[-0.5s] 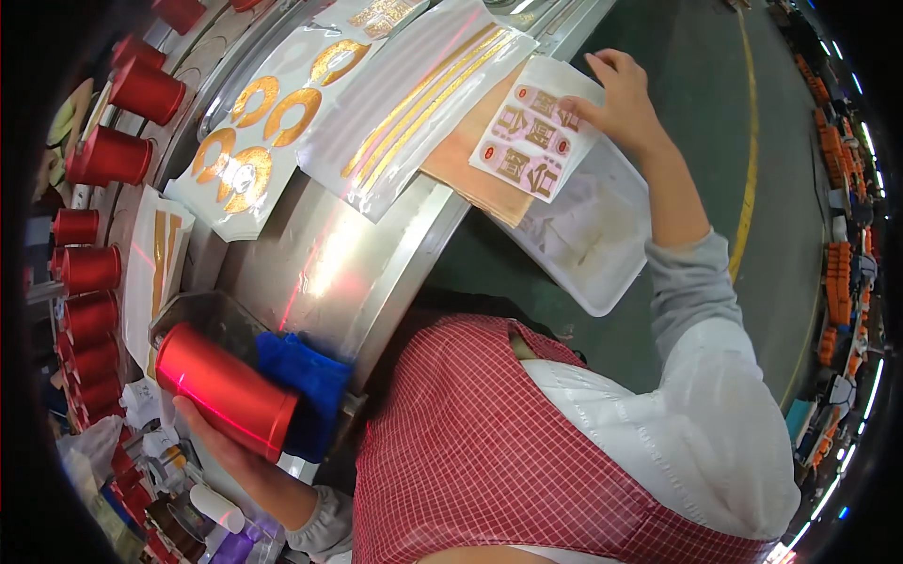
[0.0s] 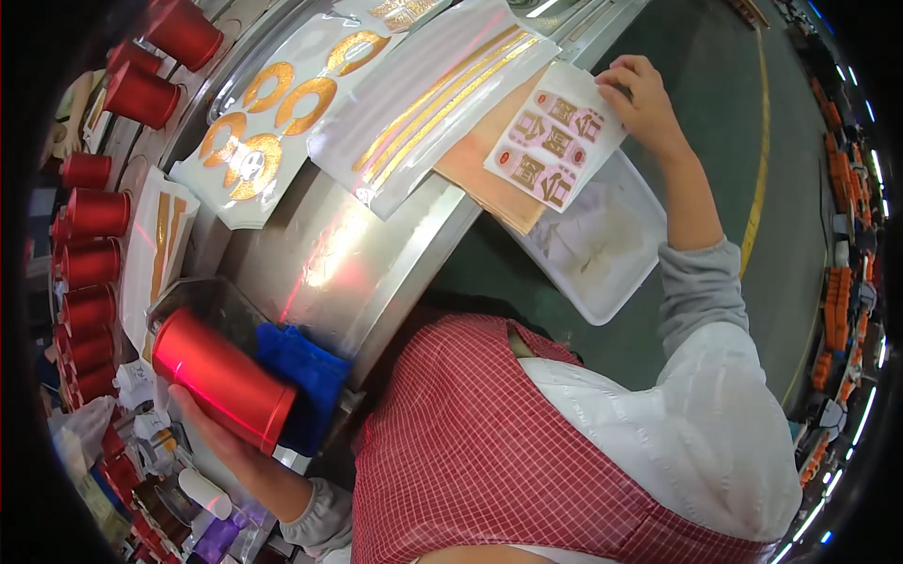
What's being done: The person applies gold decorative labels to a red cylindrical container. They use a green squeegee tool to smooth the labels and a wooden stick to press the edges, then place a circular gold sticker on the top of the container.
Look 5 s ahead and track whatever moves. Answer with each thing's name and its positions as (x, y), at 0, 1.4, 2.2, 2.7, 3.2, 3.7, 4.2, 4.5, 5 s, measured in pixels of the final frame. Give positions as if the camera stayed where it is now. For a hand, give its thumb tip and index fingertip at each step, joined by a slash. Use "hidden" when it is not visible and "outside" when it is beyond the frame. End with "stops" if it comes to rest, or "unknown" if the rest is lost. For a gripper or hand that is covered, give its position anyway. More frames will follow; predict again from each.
red cylindrical bottle: (223, 381) (235, 372) (235, 382) (243, 372) (230, 386) (225, 391) (232, 380) (229, 384) (222, 391)
gold character label: hidden hidden (194, 363) (202, 364) (204, 375) (208, 381) (220, 368) (217, 373) (212, 382)
white sheet of character labels: (556, 137) hidden (509, 159) stops
left hand: (171, 389)/(189, 355) (195, 377)/(202, 341) (174, 388)/(180, 342) (196, 358)/(185, 328) (192, 370)/(197, 368) (190, 371)/(196, 370) (193, 359)/(201, 360) (192, 361)/(199, 361) (196, 384)/(176, 366)
right hand: (598, 98)/(597, 84) (314, 3)/outside (222, 383)/(206, 378) (228, 396)/(215, 391) (235, 396)/(219, 395) (246, 401)/(229, 395) (213, 368)/(189, 328) (194, 350)/(166, 299) (188, 351)/(184, 334)

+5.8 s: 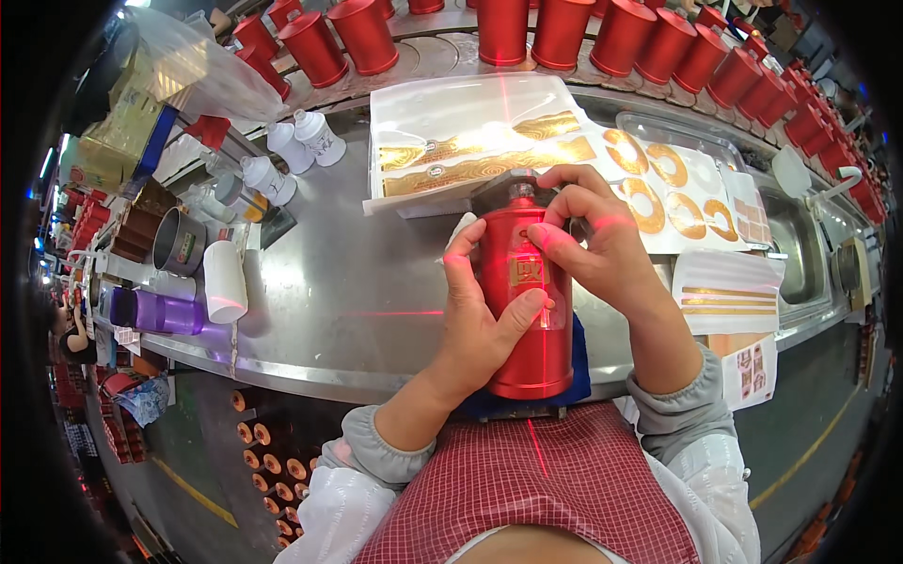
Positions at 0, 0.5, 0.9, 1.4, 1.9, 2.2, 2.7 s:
red cylindrical bottle: (526, 300) (526, 301) (533, 323) (532, 326) (527, 323) (529, 322) (525, 311)
gold character label: (528, 279) (531, 282) (538, 342) (538, 334) (536, 319) (536, 319) (528, 293)
left hand: (539, 293)/(482, 228) (496, 256)/(488, 221) (505, 312)/(475, 235) (533, 331)/(467, 232) (532, 319)/(468, 232) (528, 328)/(469, 231) (481, 258)/(489, 225)
right hand: (535, 237)/(553, 231) (561, 236)/(563, 200) (551, 328)/(577, 229) (539, 341)/(575, 229) (539, 326)/(565, 223) (544, 343)/(569, 220) (544, 297)/(569, 212)

